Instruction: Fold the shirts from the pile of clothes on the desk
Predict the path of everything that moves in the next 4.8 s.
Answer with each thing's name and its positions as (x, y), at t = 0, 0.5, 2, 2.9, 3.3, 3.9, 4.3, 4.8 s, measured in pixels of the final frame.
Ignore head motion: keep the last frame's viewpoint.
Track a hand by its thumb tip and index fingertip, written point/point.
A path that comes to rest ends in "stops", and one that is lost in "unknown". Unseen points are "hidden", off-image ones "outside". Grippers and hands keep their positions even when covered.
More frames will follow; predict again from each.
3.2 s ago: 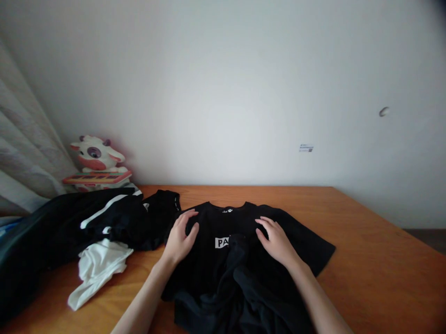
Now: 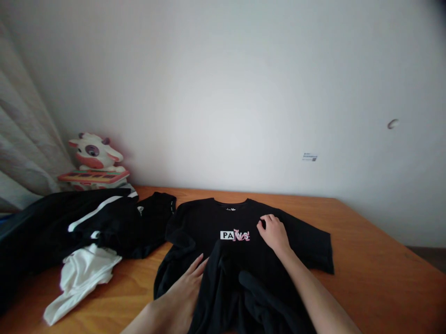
right hand: (261, 221)/(261, 219) (262, 221)/(261, 220) (209, 237)/(215, 224) unknown

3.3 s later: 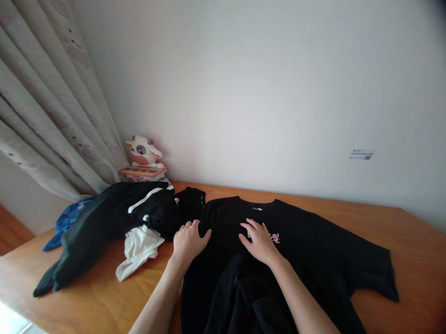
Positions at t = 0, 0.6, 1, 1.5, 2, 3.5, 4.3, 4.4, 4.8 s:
left hand: (208, 230)/(200, 225) (185, 207)/(192, 209) (196, 207)/(209, 204) (225, 235)/(228, 230) (230, 211)/(239, 206) (205, 249)/(213, 248) (235, 216)/(231, 208) stops
right hand: (241, 234)/(240, 225) (241, 234)/(240, 225) (242, 235)/(240, 223) (251, 236)/(239, 226) (251, 234)/(238, 226) (249, 223)/(247, 222) (244, 231)/(239, 228) stops

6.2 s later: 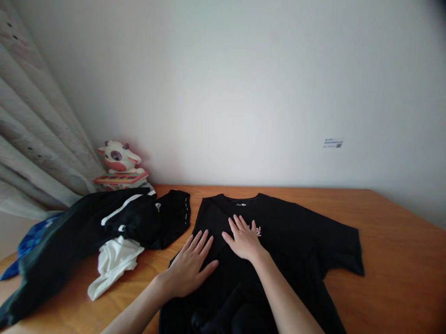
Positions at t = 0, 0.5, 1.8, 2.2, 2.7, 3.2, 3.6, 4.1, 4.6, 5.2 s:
black T-shirt with pink and white logo: (251, 260) (250, 258) (246, 257) (247, 259) (246, 258) (246, 257) (243, 254) (244, 255) (244, 257) (245, 259)
left hand: (212, 264)/(214, 239) (220, 219)/(216, 209) (209, 207)/(201, 201) (220, 219)/(219, 211) (216, 221)/(215, 212) (214, 208)/(210, 202) (210, 203)/(206, 198) (213, 234)/(213, 223) (215, 245)/(214, 229) (209, 276)/(205, 234)
right hand: (224, 231)/(229, 219) (225, 231)/(228, 219) (229, 233)/(234, 221) (230, 231)/(234, 220) (224, 238)/(223, 226) (203, 266)/(201, 251) (203, 267)/(201, 250) (225, 227)/(220, 229) (268, 223)/(277, 214) (270, 230)/(278, 221)

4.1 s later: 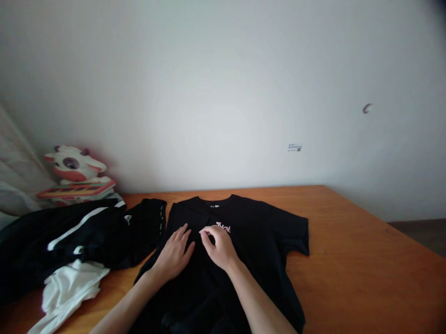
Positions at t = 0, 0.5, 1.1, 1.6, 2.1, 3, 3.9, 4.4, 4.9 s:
black T-shirt with pink and white logo: (223, 258) (224, 260) (224, 262) (224, 267) (223, 271) (219, 261) stops
left hand: (193, 242)/(192, 230) (194, 253)/(193, 236) (188, 287)/(183, 243) (165, 328)/(167, 261) outside/(152, 270) (213, 222)/(206, 212) (215, 219)/(213, 210) (262, 251)/(261, 232) (284, 293)/(285, 260)
right hand: (203, 233)/(199, 236) (245, 224)/(254, 214) (247, 230)/(254, 221) (251, 252)/(254, 240) (241, 279)/(249, 249) (233, 229)/(235, 225) (223, 214)/(223, 209) (310, 239)/(319, 244) (305, 243)/(309, 253)

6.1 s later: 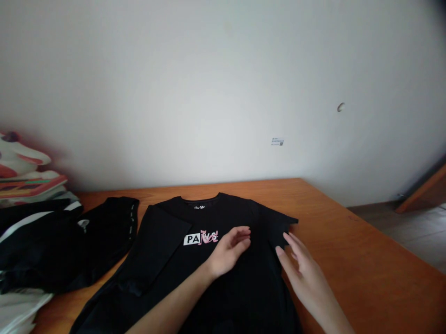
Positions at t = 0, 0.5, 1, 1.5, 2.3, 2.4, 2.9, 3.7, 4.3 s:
left hand: (250, 240)/(250, 231) (244, 236)/(241, 221) (238, 227)/(240, 222) (236, 229)/(235, 215) (221, 222)/(222, 217) (219, 226)/(225, 220) (218, 228)/(227, 222) (264, 281)/(270, 256) (272, 315)/(269, 256)
right hand: (278, 250)/(279, 234) (262, 264)/(256, 258) (274, 266)/(265, 264) (257, 247)/(263, 257) (247, 229)/(249, 233) (242, 238)/(252, 245) (253, 257)/(248, 256) (252, 223)/(245, 219) (229, 209)/(234, 200)

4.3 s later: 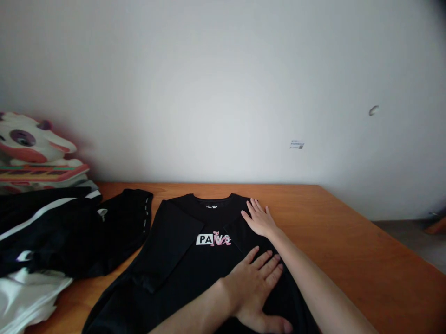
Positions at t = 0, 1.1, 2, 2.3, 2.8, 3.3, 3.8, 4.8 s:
left hand: outside/(291, 267) (229, 225)/(231, 221) (274, 293)/(268, 273) (275, 296)/(274, 281) (242, 218)/(245, 234) (220, 213)/(229, 217) (226, 216)/(232, 217) (185, 236)/(187, 222)
right hand: (243, 211)/(248, 202) (244, 207)/(249, 198) (250, 206)/(250, 201) (252, 205)/(251, 200) (250, 207)/(252, 210) (249, 209)/(252, 216) (244, 220)/(249, 214) (238, 219)/(246, 211)

